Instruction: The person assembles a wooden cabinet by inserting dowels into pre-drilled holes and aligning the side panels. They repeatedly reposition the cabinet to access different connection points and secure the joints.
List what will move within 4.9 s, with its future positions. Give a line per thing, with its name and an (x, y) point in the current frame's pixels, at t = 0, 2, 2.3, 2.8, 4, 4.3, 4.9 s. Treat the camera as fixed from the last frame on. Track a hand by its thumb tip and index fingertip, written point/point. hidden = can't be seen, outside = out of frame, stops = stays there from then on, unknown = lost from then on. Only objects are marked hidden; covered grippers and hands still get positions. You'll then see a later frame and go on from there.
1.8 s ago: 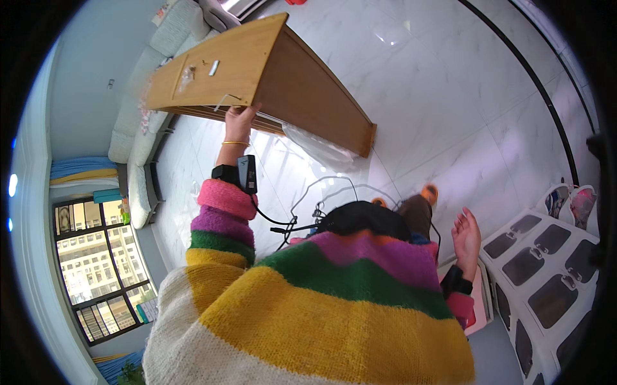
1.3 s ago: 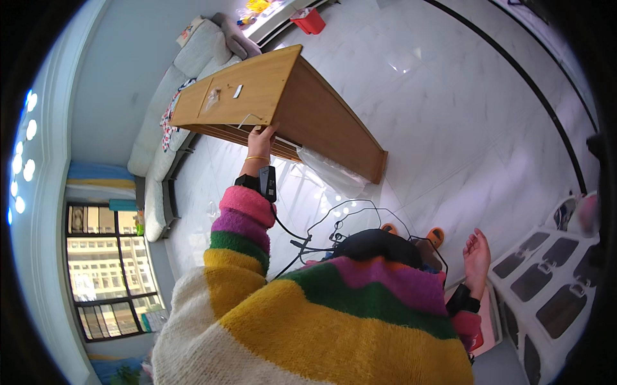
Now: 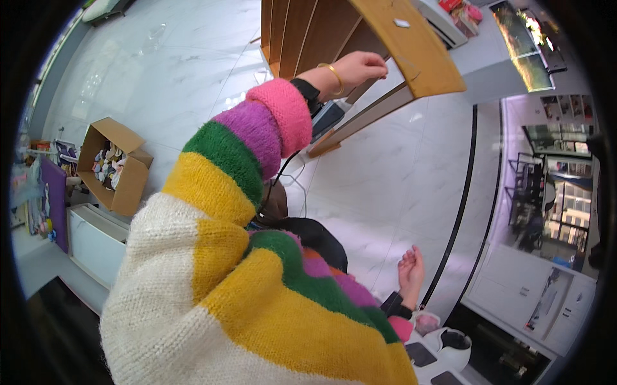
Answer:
wooden cabinet: (357, 53) (343, 15) (346, 9) (359, 17) (370, 45) (367, 47) (365, 49)
silver hex key: (412, 80) (412, 80) (412, 80) (413, 69) (422, 77) (427, 79) (425, 81)
left hand: (385, 72)/(387, 75) (409, 95)/(416, 99) (405, 90)/(411, 97) (386, 81)/(393, 96) (409, 97)/(409, 106) (415, 120)/(413, 104) (421, 116)/(418, 102)
right hand: (418, 252)/(413, 247) (370, 234)/(367, 231) (408, 179)/(409, 178) (409, 100)/(417, 92) (427, 108)/(432, 98) (433, 110)/(437, 99) (434, 106)/(438, 98)

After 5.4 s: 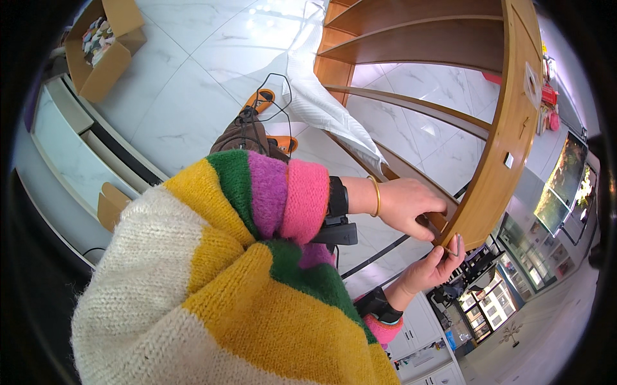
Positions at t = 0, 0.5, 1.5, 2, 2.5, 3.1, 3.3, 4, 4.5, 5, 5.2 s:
wooden cabinet: (445, 116) (450, 115) (451, 112) (455, 116) (460, 112) (480, 75) (481, 71) (487, 63) (488, 69) outside (478, 53)
silver hex key: (455, 248) (454, 248) (452, 247) (452, 246) (449, 245) (430, 215) (432, 208) (428, 202) (461, 251) stops
left hand: (426, 236)/(430, 214) (427, 233)/(420, 211) (446, 247)/(429, 226) (442, 240)/(452, 205) (442, 239)/(458, 206) (430, 206)/(422, 208) (432, 192)/(423, 194) (431, 184)/(426, 188) (435, 186)/(428, 189) (422, 146)/(417, 151) (399, 140)/(395, 146)
right hand: (441, 247)/(452, 236) (437, 246)/(450, 237) (437, 244)/(447, 237) (434, 246)/(444, 239) (432, 243)/(443, 236) (417, 222)/(433, 218) (419, 218)/(435, 216) (424, 207)/(431, 207) outside/(492, 384) outside/(500, 372) outside

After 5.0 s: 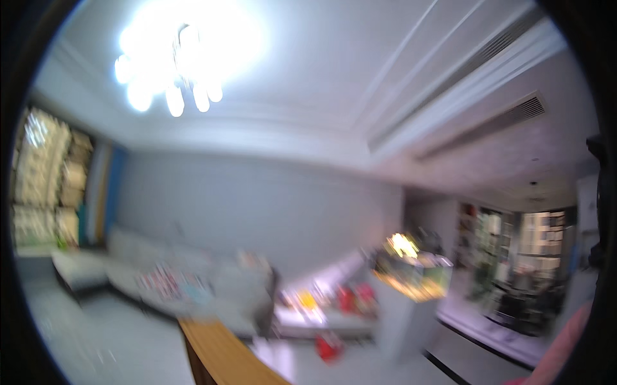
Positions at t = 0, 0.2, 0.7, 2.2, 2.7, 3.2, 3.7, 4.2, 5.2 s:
wooden cabinet: (222, 358) outside outside outside stops

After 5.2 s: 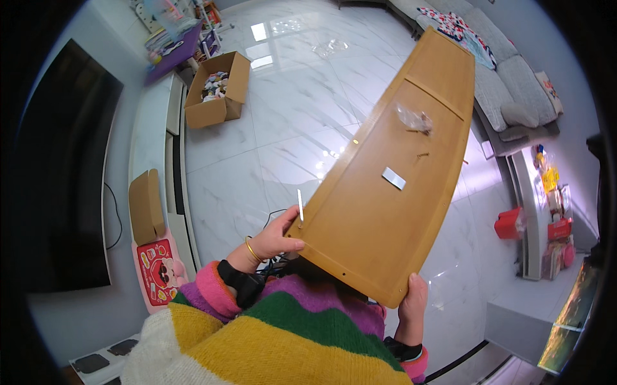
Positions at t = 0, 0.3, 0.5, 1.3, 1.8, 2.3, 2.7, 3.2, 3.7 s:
left hand: (304, 247)/(313, 212) (316, 258)/(327, 220) (314, 255)/(324, 218) (309, 252)/(319, 225) (302, 247)/(303, 230) (299, 249)/(302, 228) stops
right hand: (413, 275)/(398, 273) (426, 277)/(410, 271) (428, 280)/(414, 270) (441, 269)/(443, 256) (426, 266)/(432, 251) (410, 270)/(411, 255) (408, 270)/(410, 253) (408, 267)/(408, 254) (409, 264)/(405, 255)

